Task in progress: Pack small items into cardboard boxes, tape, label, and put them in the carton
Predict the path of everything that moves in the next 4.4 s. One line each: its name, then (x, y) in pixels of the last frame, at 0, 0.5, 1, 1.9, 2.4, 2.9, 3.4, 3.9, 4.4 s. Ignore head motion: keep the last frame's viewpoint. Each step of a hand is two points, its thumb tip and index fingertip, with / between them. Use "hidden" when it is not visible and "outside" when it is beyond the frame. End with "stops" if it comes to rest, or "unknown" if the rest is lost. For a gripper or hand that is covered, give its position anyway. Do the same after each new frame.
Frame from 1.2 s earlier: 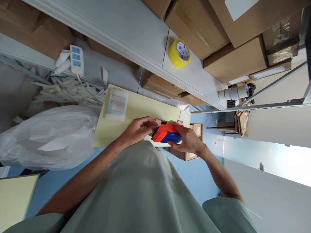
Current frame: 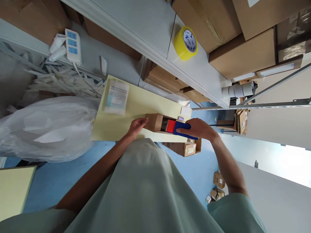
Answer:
orange and blue tape dispenser: (178, 128) (178, 127) (178, 130) (173, 130) (180, 131) (176, 129) (173, 129) (189, 131) (188, 131)
small brown cardboard box: (161, 124) (161, 124) (168, 125) (169, 126) (173, 128) (173, 127) (177, 126) (176, 127) (173, 127)
left hand: (150, 119)/(147, 122) (151, 124)/(146, 116) (166, 134)/(157, 114) (161, 128)/(166, 120) (163, 128)/(165, 115) (162, 128)/(164, 116) (170, 134)/(171, 118) (173, 135)/(169, 118) (172, 134)/(168, 118)
right hand: (176, 130)/(189, 133) (175, 129)/(187, 133) (176, 132)/(187, 135) (171, 132)/(182, 134) (179, 133)/(188, 134) (177, 133)/(181, 129) (176, 130)/(177, 127) (192, 133)/(194, 133) (191, 132)/(192, 129)

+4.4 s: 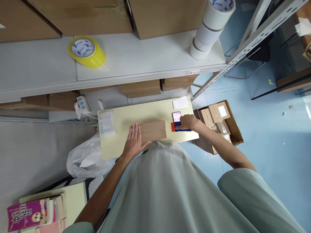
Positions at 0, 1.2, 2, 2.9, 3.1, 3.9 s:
orange and blue tape dispenser: (179, 127) (161, 107) (135, 61) stops
small brown cardboard box: (151, 131) (143, 134) (143, 134) (143, 134) (142, 134) (144, 127)
left hand: (150, 140)/(139, 125) (142, 132)/(125, 112) (109, 121)/(91, 105) (131, 134)/(128, 136) (126, 136)/(128, 137) (130, 143)/(132, 139)
right hand: (176, 128)/(182, 123) (158, 110)/(167, 110) (134, 82)/(142, 66) (152, 129)/(157, 128) (157, 129)/(157, 128) (163, 134)/(161, 133)

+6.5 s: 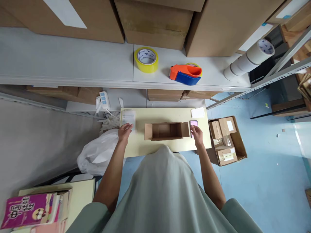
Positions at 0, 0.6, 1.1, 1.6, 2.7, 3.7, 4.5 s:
white plastic-wrapped packet: (129, 119) (128, 120) (131, 117) (163, 116) (175, 132) stops
left hand: (134, 124)/(130, 124) (133, 125)/(123, 125) (134, 121)/(127, 117) (151, 123)/(149, 115) (164, 136)/(167, 132) (157, 139)/(156, 127) (149, 133)/(146, 131)
right hand: (192, 126)/(190, 127) (193, 136)/(193, 137) (192, 131)/(191, 131) (186, 130)/(185, 128) (187, 134)/(184, 130) (181, 130)/(179, 131) (175, 129)/(178, 130)

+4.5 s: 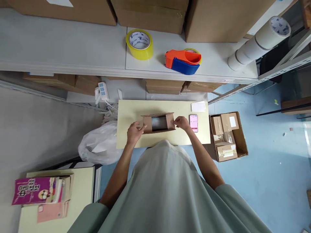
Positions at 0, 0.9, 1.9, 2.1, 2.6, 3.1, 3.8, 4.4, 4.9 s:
small brown cardboard box: (158, 123) (164, 125) stops
left hand: (145, 126)/(142, 123) (152, 126)/(149, 121) (156, 131)/(157, 120) (156, 126)/(158, 122) (157, 124)/(160, 124) (157, 124)/(159, 125) (158, 125)/(160, 127) (158, 124)/(160, 126) (157, 93)/(161, 93)
right hand: (172, 123)/(175, 124) (177, 125)/(180, 126) (174, 131)/(174, 119) (176, 126)/(174, 122) (174, 124)/(171, 125) (174, 124)/(170, 125) (174, 124)/(170, 126) (173, 125)/(170, 127) (180, 81)/(183, 76)

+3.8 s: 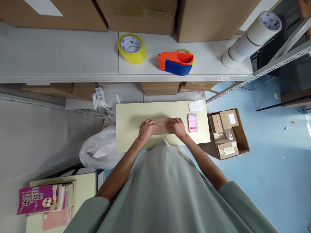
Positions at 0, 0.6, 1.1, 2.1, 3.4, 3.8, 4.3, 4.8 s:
orange and blue tape dispenser: (176, 63) (176, 63) (176, 63) (160, 109) (156, 135) (156, 128) (155, 126) (153, 130)
left hand: (157, 127)/(158, 128) (156, 127)/(158, 128) (152, 96)/(156, 96) (124, 117)/(127, 107) (131, 130)/(137, 128) (142, 126)/(144, 125) (149, 126)/(148, 125) (156, 134)/(145, 120)
right hand: (172, 126)/(169, 128) (172, 126)/(168, 128) (174, 82)/(177, 77) (157, 118)/(164, 105) (151, 139)/(166, 137) (151, 132)/(166, 131) (150, 130)/(165, 129) (147, 133)/(163, 132)

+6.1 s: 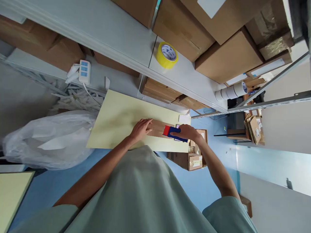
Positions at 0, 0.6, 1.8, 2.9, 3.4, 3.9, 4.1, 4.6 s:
orange and blue tape dispenser: (173, 133) (172, 132) (184, 133) (178, 128) (172, 135) (167, 141) (163, 144) (165, 143)
small brown cardboard box: (159, 129) (161, 129) (166, 130) (163, 130) (152, 119) (146, 122) (147, 122) (150, 124)
left hand: (151, 129)/(154, 120) (150, 131)/(154, 121) (161, 126)/(149, 118) (154, 128)/(145, 130) (140, 124)/(136, 123) (138, 131)/(133, 118) (155, 124)/(155, 116) (157, 124)/(156, 116)
right hand: (169, 134)/(179, 136) (170, 134)/(174, 131) (183, 134)/(186, 133) (179, 127)/(178, 132) unknown

